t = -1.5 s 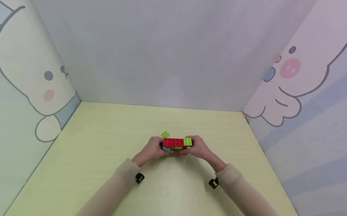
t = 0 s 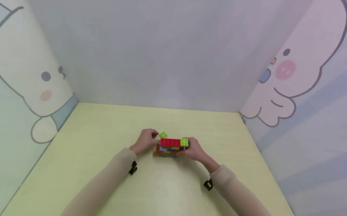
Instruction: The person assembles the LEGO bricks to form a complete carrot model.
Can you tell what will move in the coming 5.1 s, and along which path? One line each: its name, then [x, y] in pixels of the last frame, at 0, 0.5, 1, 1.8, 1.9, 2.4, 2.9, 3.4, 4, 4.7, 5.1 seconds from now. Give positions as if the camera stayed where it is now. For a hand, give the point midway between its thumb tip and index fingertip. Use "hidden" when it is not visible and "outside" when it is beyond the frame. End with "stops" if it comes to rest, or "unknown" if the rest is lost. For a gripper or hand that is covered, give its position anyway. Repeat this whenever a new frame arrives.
small lime green LEGO plate: [163, 135] [164, 135] [156, 134] [158, 139] [158, 139] [160, 140] [161, 141] [161, 141] [161, 141] [161, 142] [160, 138]
left hand: [158, 139] [163, 136] [156, 136] [159, 142] [160, 143] [163, 144] [163, 144] [163, 145] [163, 147] [162, 152] [161, 150]

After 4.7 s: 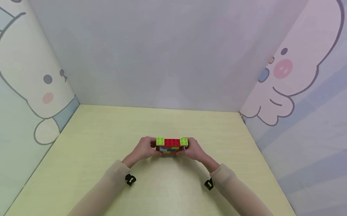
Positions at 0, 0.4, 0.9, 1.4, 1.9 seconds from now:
multicolored LEGO carrot model: [170, 148] [170, 147] [170, 139] stops
small lime green LEGO plate: [160, 142] [160, 138] [160, 126] [161, 126] [160, 129]
left hand: [161, 151] [160, 150] [159, 141] stops
right hand: [176, 151] [176, 149] [177, 141] stops

